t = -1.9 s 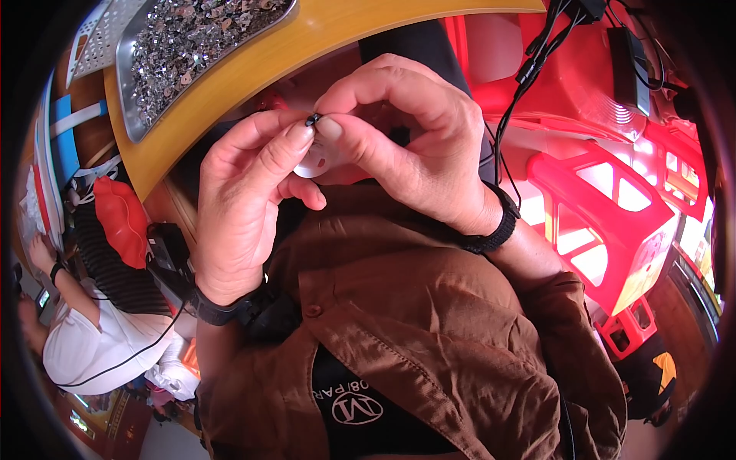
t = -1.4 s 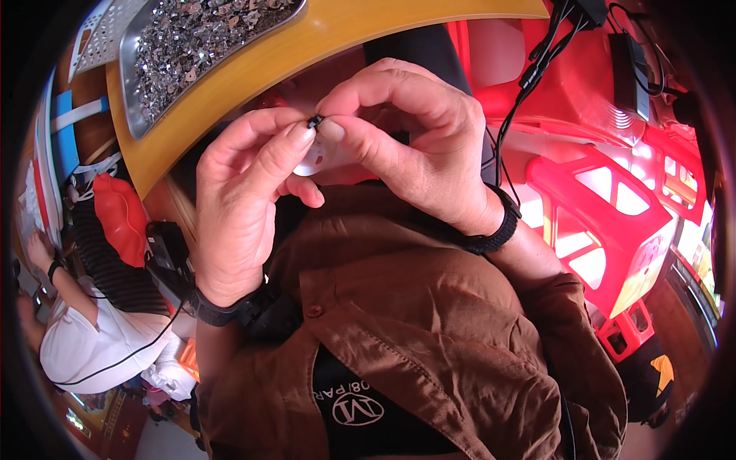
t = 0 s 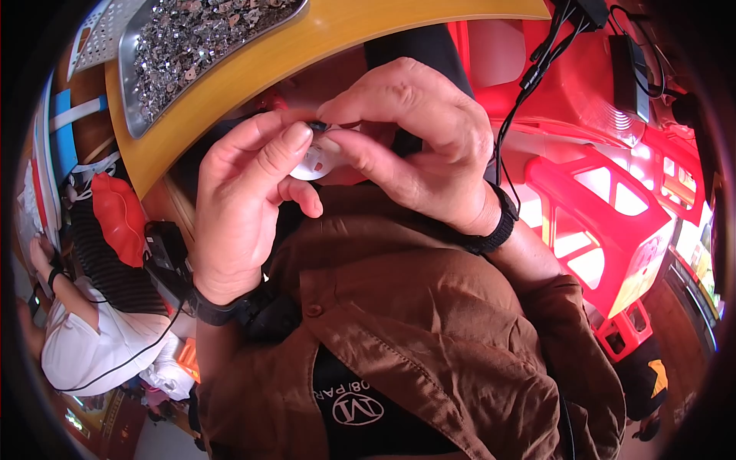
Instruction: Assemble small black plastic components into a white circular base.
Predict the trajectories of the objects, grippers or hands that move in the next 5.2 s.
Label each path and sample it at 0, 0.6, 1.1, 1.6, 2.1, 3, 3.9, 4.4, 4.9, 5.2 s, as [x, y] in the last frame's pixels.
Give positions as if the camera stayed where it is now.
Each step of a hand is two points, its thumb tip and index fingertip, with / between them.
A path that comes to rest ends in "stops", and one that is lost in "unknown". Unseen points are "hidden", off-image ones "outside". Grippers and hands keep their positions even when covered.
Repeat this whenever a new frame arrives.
white circular plastic base: [313, 159] [312, 160] [310, 155] [312, 156] [313, 131] [315, 143] [318, 146] [318, 137] [328, 159] [328, 166]
small black plastic component: [316, 127] [319, 127] [313, 121] [319, 119] [327, 118] [320, 132] [320, 131] [325, 127] [331, 134] [330, 138]
left hand: [296, 132]/[314, 117] [298, 133]/[309, 116] [289, 127]/[304, 111] [295, 132]/[305, 112] [276, 131]/[300, 97] [292, 142]/[305, 115] [298, 147]/[316, 120] [294, 138]/[304, 96] [303, 141]/[325, 129] [310, 149]/[324, 130]
right hand: [336, 132]/[337, 116] [339, 130]/[342, 120] [325, 142]/[343, 120] [339, 121]/[346, 110] [352, 123]/[357, 116] [346, 134]/[345, 126] [342, 138]/[343, 129] [348, 129]/[349, 123] [361, 141]/[360, 136] [372, 177]/[355, 147]

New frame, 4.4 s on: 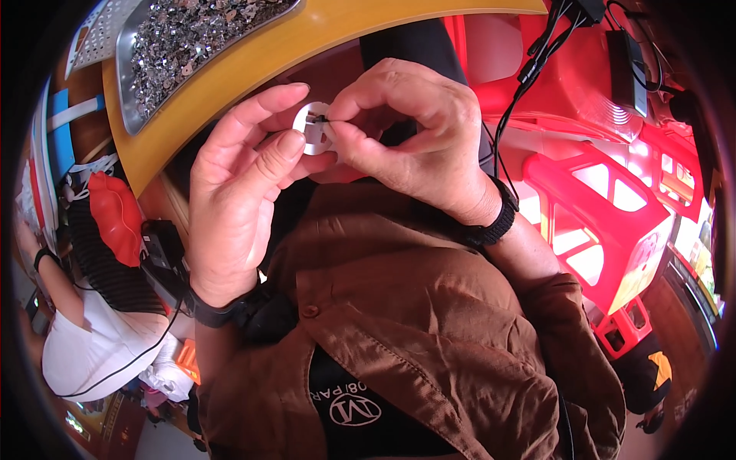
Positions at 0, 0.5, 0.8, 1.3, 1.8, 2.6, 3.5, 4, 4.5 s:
white circular plastic base: [314, 128] [324, 150] [325, 156] [318, 151] [320, 147] [318, 146] [310, 131] [315, 134] [313, 128]
left hand: [290, 129]/[300, 88] [299, 132]/[321, 120] [306, 140]/[320, 122] [295, 134]/[308, 117] [300, 133]/[305, 114] [295, 130]/[311, 113] [277, 128]/[295, 98] [286, 133]/[301, 104] [296, 132]/[301, 102]
right hand: [344, 120]/[346, 114] [358, 132]/[356, 126] [369, 169]/[352, 137] [334, 126]/[337, 111] [333, 128]/[334, 118] [332, 124]/[338, 117] [341, 122]/[339, 109] [341, 129]/[353, 119] [334, 125]/[342, 115]

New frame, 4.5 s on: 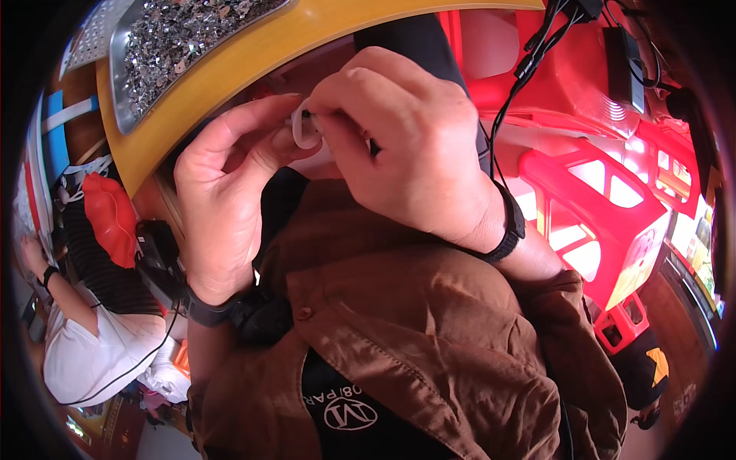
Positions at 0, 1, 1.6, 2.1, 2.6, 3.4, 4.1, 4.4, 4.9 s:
white circular plastic base: [306, 124] [321, 127] [302, 133] [307, 124] [307, 123] [313, 120] [294, 139] [301, 140] [294, 117]
small black plastic component: [306, 114] [316, 117] [300, 126] [303, 124] [304, 115] [313, 110] [303, 126] [306, 125] [292, 108]
left hand: [289, 128]/[294, 98] [301, 134]/[306, 102] [289, 134]/[282, 112] [294, 129]/[282, 107] [287, 138]/[288, 91] [299, 136]/[301, 93] [268, 125]/[275, 84] [282, 134]/[291, 101] [278, 131]/[276, 84]
right hand: [328, 121]/[336, 110] [316, 121]/[327, 106] [317, 127]/[315, 115] [324, 124]/[321, 104] [324, 110]/[321, 93] [316, 108]/[319, 94] [326, 124]/[304, 104] [336, 124]/[312, 106] [312, 108]/[310, 94]

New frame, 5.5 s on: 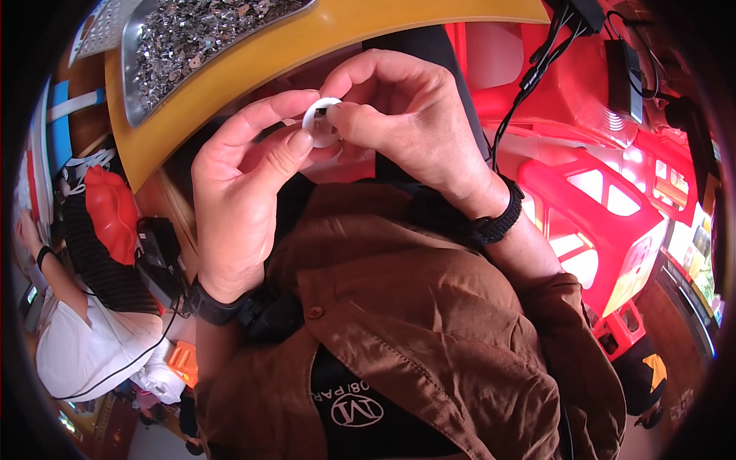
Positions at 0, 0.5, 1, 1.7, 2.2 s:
white circular plastic base: [323, 122] [250, 123] [199, 119] [205, 97] [337, 4]
small black plastic component: [321, 112] [258, 112] [204, 110] [207, 88] hidden
left hand: [305, 130]/[309, 95] [211, 127]/[233, 79] [193, 126]/[197, 85] [191, 107]/[200, 87] [173, 114]/[186, 96]
right hand: [328, 108]/[332, 100] [320, 140]/[249, 69] [227, 130]/[183, 96] [219, 96]/[194, 71] outside

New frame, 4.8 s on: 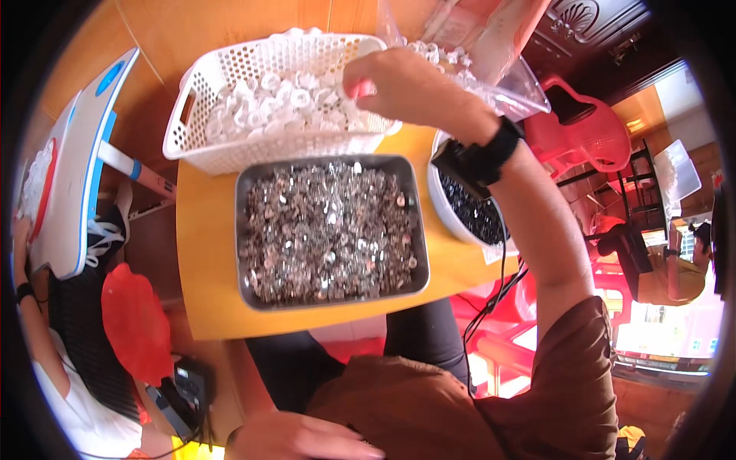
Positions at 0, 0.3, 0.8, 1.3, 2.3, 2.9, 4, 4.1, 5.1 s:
white circular plastic base: hidden hidden hidden [360, 232] [374, 374] [375, 380] [343, 356] [340, 354] [383, 362]
small metal contact piece: hidden hidden hidden hidden hidden hidden hidden [378, 232] [400, 357]
left hand: outside [293, 359]/[288, 343] [282, 336]/[279, 332] [321, 327]/[315, 290] [356, 379]/[368, 356] [363, 381]/[370, 358] unknown
right hand: [360, 98]/[355, 89] [348, 127]/[334, 120] [347, 118]/[338, 119] [380, 231]/[367, 195] [389, 382]/[402, 383] [386, 372]/[385, 363] [381, 228]/[374, 223] [385, 230]/[378, 224] [407, 355]/[410, 352]

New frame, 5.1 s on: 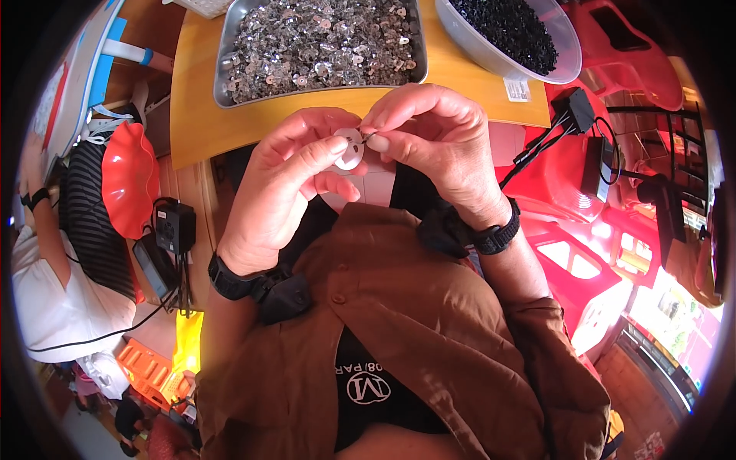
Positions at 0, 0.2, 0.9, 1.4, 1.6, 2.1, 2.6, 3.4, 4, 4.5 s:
white circular plastic base: [347, 148] [353, 164] [349, 168] [338, 138] [337, 137] [342, 143] [354, 149] [360, 159] [364, 163] [369, 166]
small metal contact piece: [366, 133] [371, 142] [362, 149] [364, 136] [362, 139] [373, 147] [363, 160] [354, 169] [366, 172] hidden
left hand: [333, 134]/[353, 119] [349, 142]/[360, 138] [349, 149]/[352, 144] [305, 132]/[332, 103] [311, 141]/[332, 103] [308, 147]/[334, 103] [323, 150]/[341, 109] [328, 155]/[345, 120] [329, 140]/[366, 128] [335, 144]/[367, 134]
right hand: [379, 135]/[379, 124] [386, 144]/[390, 131] [378, 146]/[378, 136] [382, 144]/[387, 133] [380, 149]/[386, 138] [391, 156]/[400, 144] [380, 164]/[391, 153] [379, 173]/[380, 164] [386, 180]/[385, 163] [390, 171]/[387, 160]

